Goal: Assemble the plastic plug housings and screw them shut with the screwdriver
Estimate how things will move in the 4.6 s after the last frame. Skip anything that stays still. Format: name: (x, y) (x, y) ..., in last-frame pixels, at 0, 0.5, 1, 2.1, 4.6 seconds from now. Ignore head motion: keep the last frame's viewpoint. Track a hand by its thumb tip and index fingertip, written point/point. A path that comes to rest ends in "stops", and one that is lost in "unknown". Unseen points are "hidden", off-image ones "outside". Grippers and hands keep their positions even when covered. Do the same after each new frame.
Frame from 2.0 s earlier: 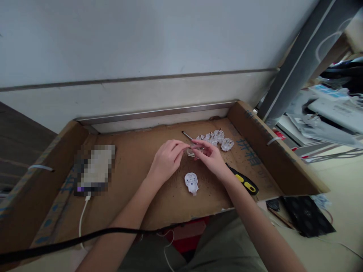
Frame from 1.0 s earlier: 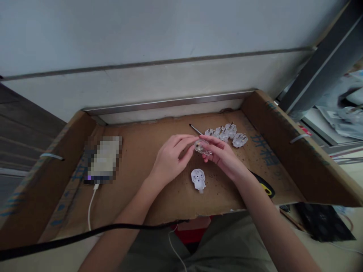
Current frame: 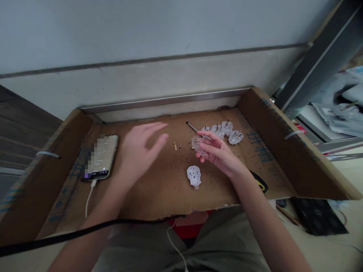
clear plastic plug housing: (199, 144) (209, 138) (208, 136) (199, 138) (203, 135)
left hand: (165, 138)/(165, 128) (191, 140)/(190, 135) (190, 149)/(189, 142) (187, 140)/(189, 138) (107, 149)/(96, 142)
right hand: (200, 146)/(196, 135) (205, 136)/(206, 127) (207, 138)/(207, 124) (198, 146)/(198, 129) (201, 142)/(204, 127)

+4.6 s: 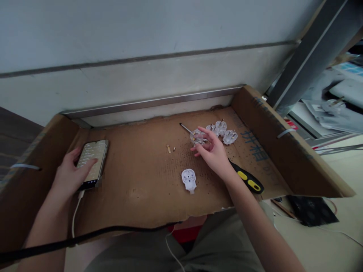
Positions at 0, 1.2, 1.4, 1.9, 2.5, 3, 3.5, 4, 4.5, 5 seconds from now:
clear plastic plug housing: (197, 138) (193, 140) (191, 141) (190, 146) (190, 148) (189, 149) (188, 147) (191, 149) (197, 146) (206, 138)
white plastic plug cover: (189, 179) (189, 179) (189, 179) (189, 179) (189, 179) (189, 179) (189, 179) (189, 179) (189, 179) (185, 168)
small brass plug pin: (168, 149) (169, 151) (169, 150) (184, 144) hidden hidden hidden hidden hidden hidden
left hand: (96, 156)/(84, 149) (167, 149)/(169, 146) (167, 148)/(169, 147) (181, 146)/(183, 142) (185, 148)/(186, 144) (186, 149)/(188, 146) (183, 146)/(183, 138) (185, 148)/(186, 139) (182, 149)/(179, 137) (198, 179)/(195, 161)
right hand: (195, 144)/(198, 129) (192, 147)/(193, 130) (191, 149)/(192, 132) (188, 154)/(187, 136) (188, 156)/(186, 137) (187, 158)/(185, 139) (189, 155)/(186, 136) (194, 142)/(186, 138) (199, 139)/(192, 138) (209, 131)/(205, 132)

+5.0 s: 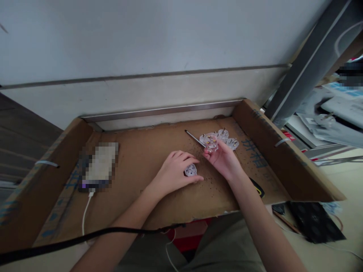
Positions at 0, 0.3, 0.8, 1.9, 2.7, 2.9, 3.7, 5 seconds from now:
clear plastic plug housing: (211, 144) (211, 143) (209, 143) (191, 152) (189, 152) (189, 151) (189, 151) (158, 142)
white plastic plug cover: (191, 171) (191, 171) (189, 159) (187, 151) (189, 146) (189, 145) (189, 146) (158, 139)
black and yellow screwdriver: (231, 168) (231, 168) (231, 168) (231, 168) (231, 168) (231, 168) (231, 168) (262, 218)
left hand: (203, 181)/(200, 165) (194, 180)/(193, 163) (192, 169)/(192, 154) (191, 161)/(191, 144) (185, 149)/(187, 141) (187, 149)/(188, 145) (186, 150)/(188, 145) (152, 134)/(158, 132)
right hand: (214, 138)/(210, 138) (215, 136)/(209, 136) (213, 138)/(207, 137) (194, 152)/(191, 146) (195, 150)/(191, 143) (194, 151)/(192, 144) (193, 153)/(193, 146) unknown

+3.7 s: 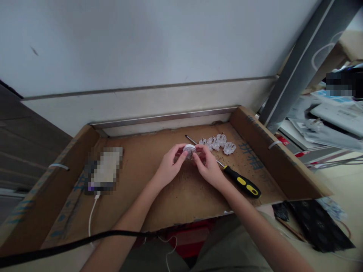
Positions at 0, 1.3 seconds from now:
clear plastic plug housing: (189, 153) (161, 146)
white plastic plug cover: (189, 149) (161, 143)
black and yellow screwdriver: (225, 168) (243, 192)
left hand: (187, 152)/(189, 148) (155, 138)/(161, 137)
right hand: (193, 155)/(193, 149) outside/(309, 190)

